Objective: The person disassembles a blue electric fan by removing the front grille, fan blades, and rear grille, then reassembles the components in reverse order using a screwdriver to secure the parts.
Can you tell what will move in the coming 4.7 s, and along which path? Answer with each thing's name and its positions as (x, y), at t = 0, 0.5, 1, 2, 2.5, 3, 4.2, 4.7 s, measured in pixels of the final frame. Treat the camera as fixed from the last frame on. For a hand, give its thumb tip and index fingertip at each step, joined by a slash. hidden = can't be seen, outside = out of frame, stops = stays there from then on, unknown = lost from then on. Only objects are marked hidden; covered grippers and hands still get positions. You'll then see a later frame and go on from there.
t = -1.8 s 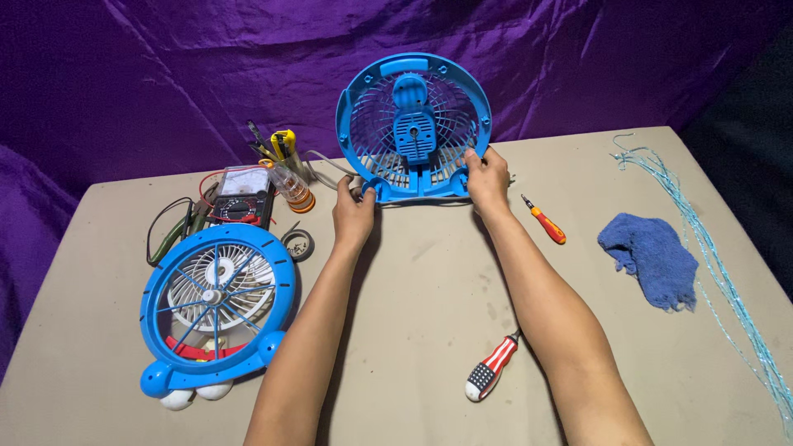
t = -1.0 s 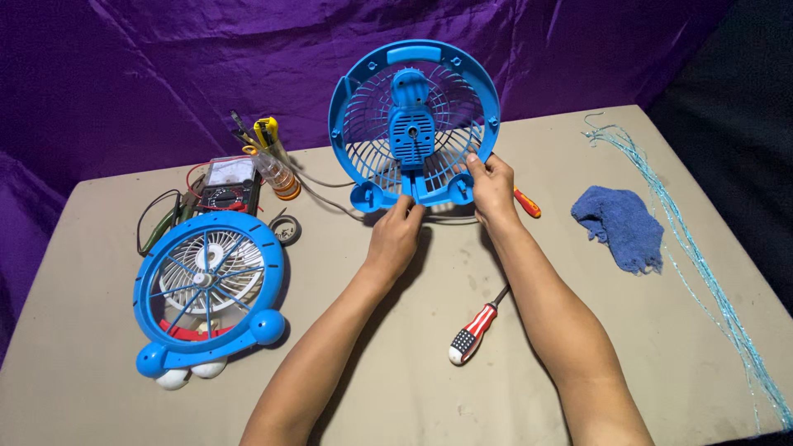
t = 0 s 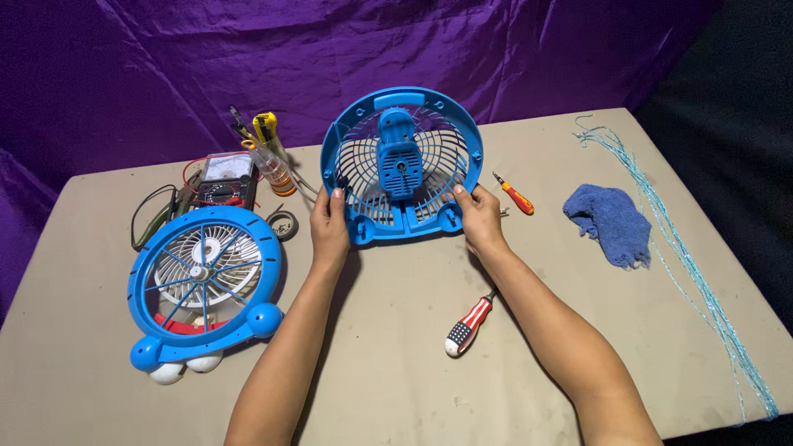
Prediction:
blue fan rear grille with motor housing: (400, 165) (396, 163) (389, 157) (401, 169) (403, 170) (407, 179) (395, 193) (398, 191)
left hand: (338, 192)/(341, 177) (340, 195)/(346, 184) (338, 190)/(343, 178) (340, 193)/(347, 194) (345, 201)/(348, 192) (350, 217)/(344, 196) (341, 209)/(343, 199) (343, 200)/(346, 195)
right hand: (457, 188)/(449, 185) (452, 191)/(449, 181) (444, 181)/(440, 179) (460, 189)/(464, 204) (458, 203)/(462, 211) (463, 205)/(467, 202) (450, 183)/(453, 172) (460, 176)/(464, 172)

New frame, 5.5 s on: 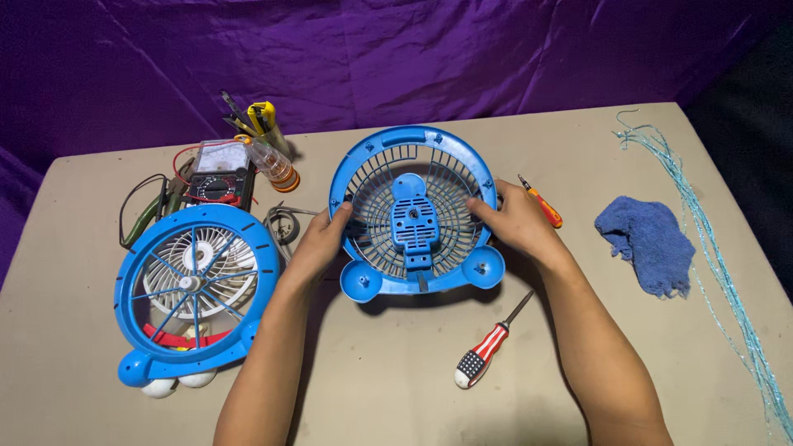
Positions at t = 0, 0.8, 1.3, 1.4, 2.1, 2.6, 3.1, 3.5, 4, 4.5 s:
screwdriver with American flag handle: (492, 343) (492, 343) (492, 343) (492, 343) (492, 343) (473, 353) (458, 119) (414, 132) (404, 137) (392, 152)
left hand: (348, 205)/(360, 212) (347, 202)/(353, 202) (347, 205)/(354, 203) (346, 205)/(355, 203) (346, 205)/(354, 202) (348, 205)/(355, 203) (340, 178)/(337, 156) (382, 175)/(390, 164) (388, 190)/(401, 167) (385, 199)/(398, 173)
right hand: (471, 201)/(475, 194) (571, 176)/(572, 178) (549, 204)/(555, 204) (554, 204)/(558, 205) (510, 321)/(514, 310) (465, 380)/(460, 354) (458, 106)/(470, 68) (409, 117)/(417, 80) (396, 129)/(399, 89) (364, 150)/(380, 123)

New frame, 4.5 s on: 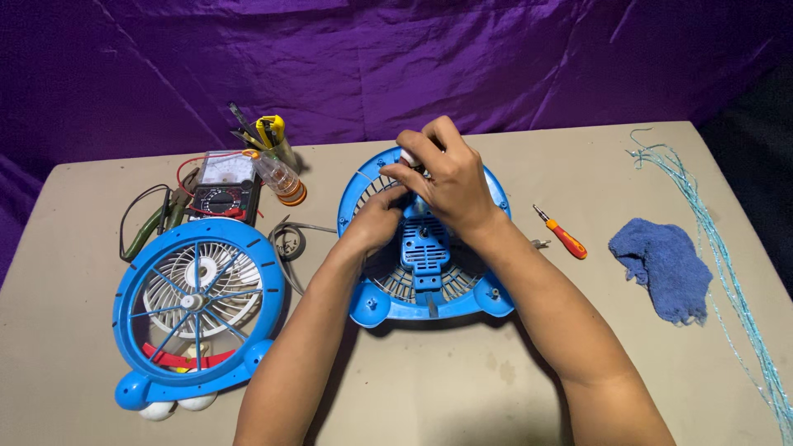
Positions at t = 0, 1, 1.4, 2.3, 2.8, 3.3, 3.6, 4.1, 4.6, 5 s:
screwdriver with American flag handle: (408, 170) (415, 172) (417, 173) (418, 173) (428, 170) (424, 170) (421, 171) (425, 167) (419, 162) (420, 153)
left hand: (398, 216)/(411, 189) (424, 239)/(408, 183) (432, 258)/(410, 183) (432, 258)/(409, 186) (430, 259)/(413, 188) (432, 258)/(408, 185) (420, 234)/(412, 181) (422, 193)/(419, 176) (420, 184)/(418, 161) (419, 173)/(417, 157)
right hand: (382, 171)/(400, 143) (400, 164)/(403, 129) (412, 160)/(410, 137) (427, 151)/(411, 137) (425, 156)/(435, 132) (421, 154)/(436, 136) (437, 148)/(414, 142) (445, 134)/(424, 135) (409, 143)/(427, 121) (418, 125)/(426, 110)

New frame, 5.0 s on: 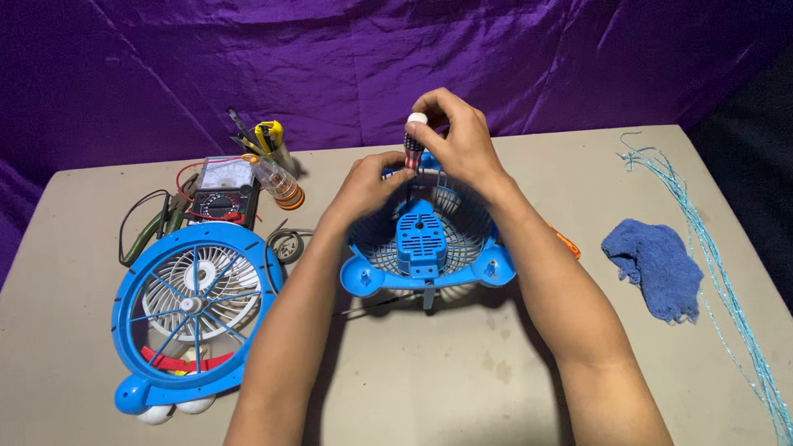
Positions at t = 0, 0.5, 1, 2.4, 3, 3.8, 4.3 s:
screwdriver with American flag handle: (413, 154) (412, 147) (408, 150) (392, 241) (427, 148) (420, 149) (422, 157)
left hand: (411, 174)/(410, 158) (371, 161)/(376, 146) (373, 162)/(386, 158) (374, 167)/(382, 149) (374, 166)/(380, 162) stops
right hand: (409, 125)/(417, 111) (412, 119)/(415, 98) (414, 122)/(401, 113) (396, 257)/(378, 228) (425, 124)/(435, 113) (427, 133)/(422, 107) (397, 153)/(425, 123)

